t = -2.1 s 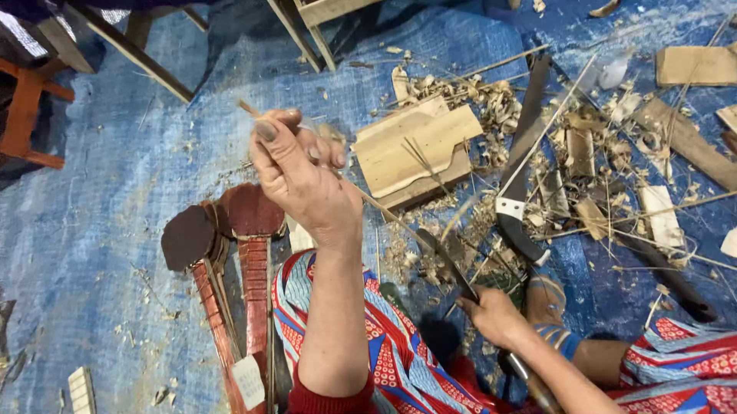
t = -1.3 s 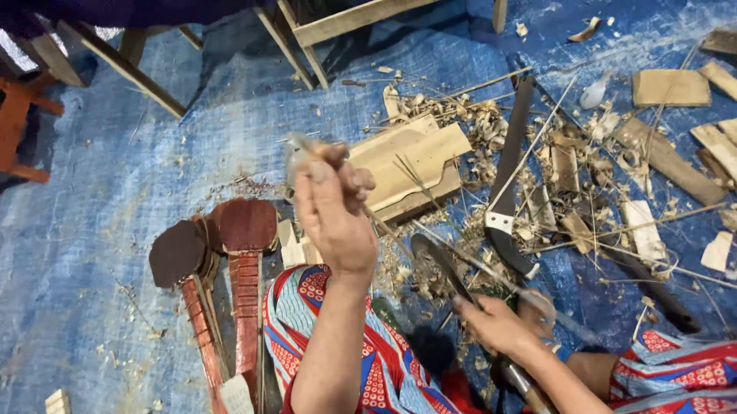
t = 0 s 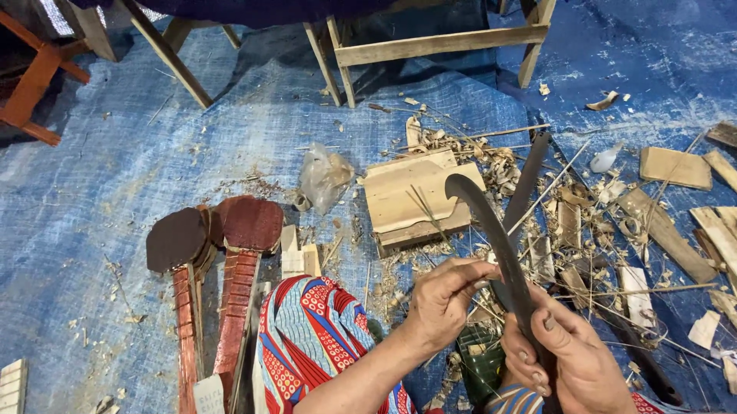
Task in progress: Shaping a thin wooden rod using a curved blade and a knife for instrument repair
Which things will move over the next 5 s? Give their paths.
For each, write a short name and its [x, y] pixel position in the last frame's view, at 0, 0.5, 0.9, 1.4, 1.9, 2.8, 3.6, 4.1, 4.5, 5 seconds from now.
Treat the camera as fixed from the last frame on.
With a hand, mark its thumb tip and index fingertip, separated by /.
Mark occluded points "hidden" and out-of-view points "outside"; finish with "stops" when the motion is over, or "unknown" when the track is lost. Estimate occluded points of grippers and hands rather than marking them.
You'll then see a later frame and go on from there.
curved hooked blade knife: [518, 292] [513, 294] [498, 298] [495, 306] [459, 295] [437, 316] [424, 311] [443, 321] [445, 323] [454, 303]
thin wooden rod: [486, 306] [483, 306] [482, 302] [475, 282] [504, 311] [390, 256] [393, 250] [388, 251] [388, 250] [402, 264]
left hand: [481, 278]/[494, 270] [478, 280]/[490, 270] [473, 280]/[479, 271] [457, 281]/[463, 261] [431, 268]/[431, 263] [369, 261]/[361, 255] [362, 253]/[354, 249] [356, 253]/[348, 248] [354, 250]/[346, 244] [382, 260]/[381, 255]
right hand: [533, 317]/[498, 280] [527, 314]/[498, 288] [509, 309]/[484, 273] [500, 309]/[478, 274] [463, 299]/[443, 264] [422, 293]/[414, 271] [416, 300]/[405, 278] [434, 302]/[427, 290] [434, 302]/[428, 292] [448, 292]/[439, 272]

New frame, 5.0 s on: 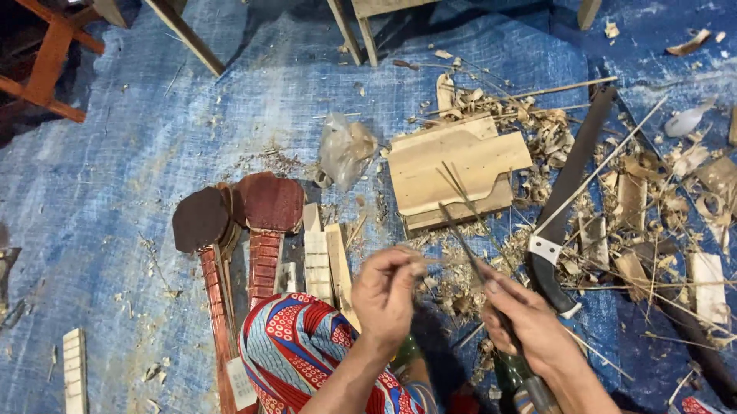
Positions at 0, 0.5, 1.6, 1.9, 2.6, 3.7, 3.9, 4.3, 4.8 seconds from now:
curved hooked blade knife: [493, 301] [505, 311] [499, 310] [499, 310] [501, 310] [497, 311] stops
thin wooden rod: [435, 269] [488, 301] [485, 299] [485, 299] [486, 296] [483, 300] [482, 299] [478, 297] [476, 294]
left hand: [411, 263]/[409, 259] [471, 293]/[473, 294] [470, 290]/[472, 289] [471, 292]/[470, 290] [468, 294]/[475, 285] [463, 292]/[472, 285] [460, 295]/[473, 284] [452, 293]/[468, 287] [459, 286]/[468, 280]
right hand: [487, 290]/[476, 264] [528, 346]/[494, 288] [521, 341]/[486, 288] [520, 339]/[487, 287] [525, 340]/[493, 287] [520, 343]/[490, 290] [523, 349]/[491, 292] [516, 343]/[488, 291] [512, 339]/[486, 286]

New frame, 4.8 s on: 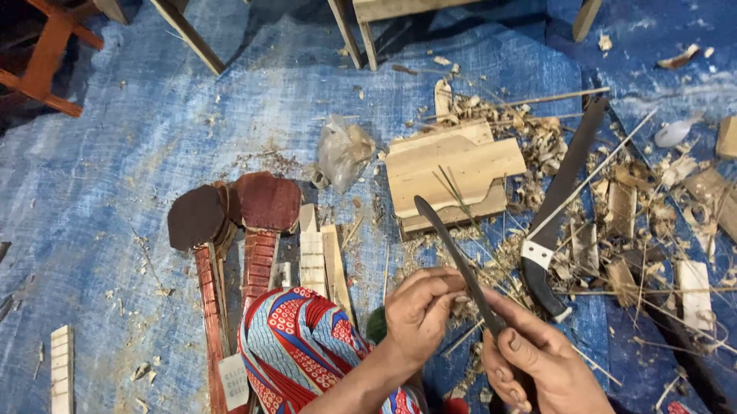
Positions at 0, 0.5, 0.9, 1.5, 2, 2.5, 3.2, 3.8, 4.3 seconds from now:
curved hooked blade knife: [486, 313] [475, 298] [475, 315] [478, 323] [485, 320] [504, 315] [490, 316] stops
thin wooden rod: [470, 296] [466, 292] [441, 272] [434, 261] [431, 261] [476, 308] stops
left hand: [454, 287]/[463, 281] [456, 283]/[450, 278] [423, 266]/[417, 264] [397, 251]/[389, 245] [392, 250]/[384, 243] [458, 298]/[454, 296] [455, 299]/[455, 296] [456, 298]/[456, 298] [462, 294]/[459, 296]
right hand: [504, 340]/[480, 288] [483, 311]/[468, 276] [463, 292]/[454, 272] [466, 302]/[460, 282] [473, 292]/[473, 297] [525, 338]/[479, 306] [510, 344]/[480, 293] stops

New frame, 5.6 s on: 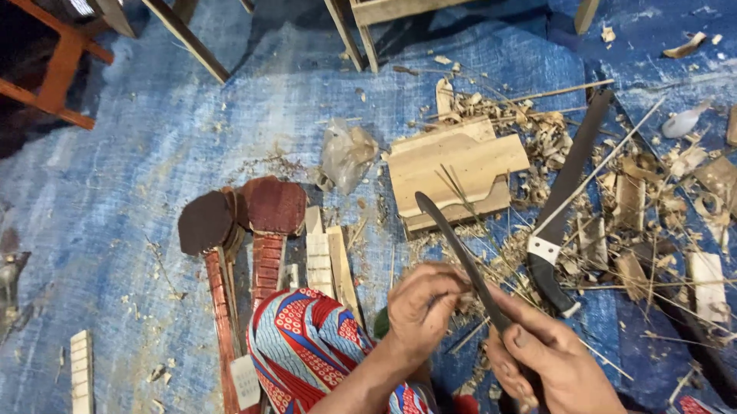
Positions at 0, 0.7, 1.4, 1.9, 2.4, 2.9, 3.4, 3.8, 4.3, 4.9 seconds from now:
curved hooked blade knife: [493, 310] [475, 315] [477, 320] [484, 312] [487, 315] [481, 326] [538, 329] [500, 328] [547, 328] [597, 320]
thin wooden rod: [470, 294] [447, 274] [462, 266] [458, 264] [456, 260] [422, 268] [359, 248] [355, 281] [273, 287] [229, 246]
left hand: [459, 286]/[464, 287] [432, 269]/[423, 267] [433, 265]/[440, 254] [428, 257]/[439, 250] [419, 244]/[428, 236] [350, 212]/[373, 204] [248, 208]/[274, 164] [208, 258]/[246, 232] [92, 296]/[109, 262] [123, 257]/[108, 243]
right hand: [509, 332]/[481, 284] [459, 293]/[448, 267] [457, 304]/[458, 286] [472, 312]/[464, 302] [469, 313]/[471, 297] [467, 325]/[470, 303] [540, 314]/[516, 313] [502, 339]/[494, 334] [539, 334]/[521, 326] [602, 353]/[588, 331]

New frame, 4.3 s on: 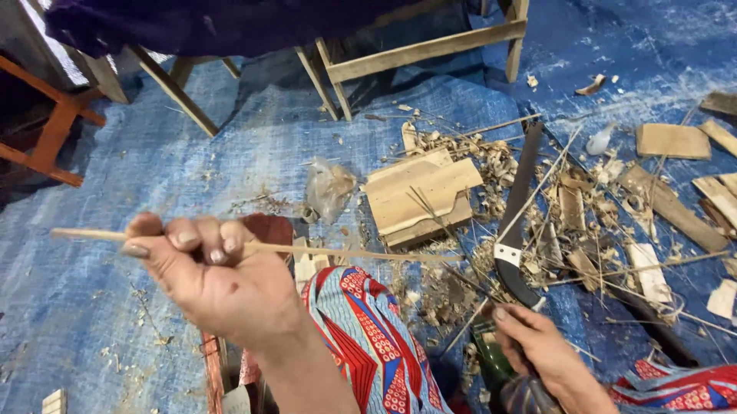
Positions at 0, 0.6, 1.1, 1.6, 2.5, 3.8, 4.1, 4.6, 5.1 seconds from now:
curved hooked blade knife: [502, 308] [538, 293] [498, 252] [456, 208] [462, 202] [492, 176] [502, 177] [519, 165] [521, 160]
thin wooden rod: [263, 247] [224, 236] [366, 169] [426, 176] [451, 160] [473, 139] [477, 138] [472, 131] [461, 142]
left hand: [134, 243]/[143, 224] [138, 245]/[130, 230] [214, 153]/[222, 144] [298, 154]/[296, 149] [362, 160]/[355, 180] [432, 146]/[437, 149] [427, 153]/[430, 156] [416, 145]/[416, 149] [400, 157]/[402, 164]
right hand: [495, 314]/[482, 311] [546, 319]/[534, 305] [572, 347]/[545, 333] [464, 213]/[439, 207] [480, 184]/[460, 189] [484, 170]/[484, 137] [495, 176]/[508, 139] [515, 157]/[532, 128] [515, 157]/[523, 131]

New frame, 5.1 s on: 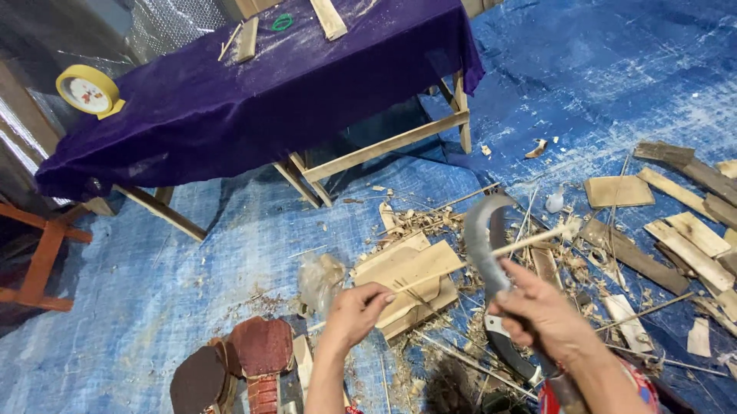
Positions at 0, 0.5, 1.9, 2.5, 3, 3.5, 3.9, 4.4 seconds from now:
curved hooked blade knife: [502, 292] [488, 301] [471, 302] [473, 311] [466, 312] [502, 295] [478, 309] [493, 302]
thin wooden rod: [444, 274] [453, 280] [433, 285] [423, 293] [416, 290] [392, 291] [428, 293] [426, 292]
left hand: [392, 297]/[394, 300] [428, 296]/[433, 289] [387, 306]/[391, 303] [398, 302]/[405, 304] [390, 302]/[394, 301] [372, 300]/[378, 304] [402, 305]/[407, 306] [404, 309]/[409, 309]
right hand: [496, 297]/[498, 257] [483, 306]/[486, 265] [472, 310]/[470, 274] [465, 313]/[464, 274] [470, 319]/[468, 277] [501, 300]/[496, 263] [472, 314]/[471, 269] [494, 301]/[493, 261]

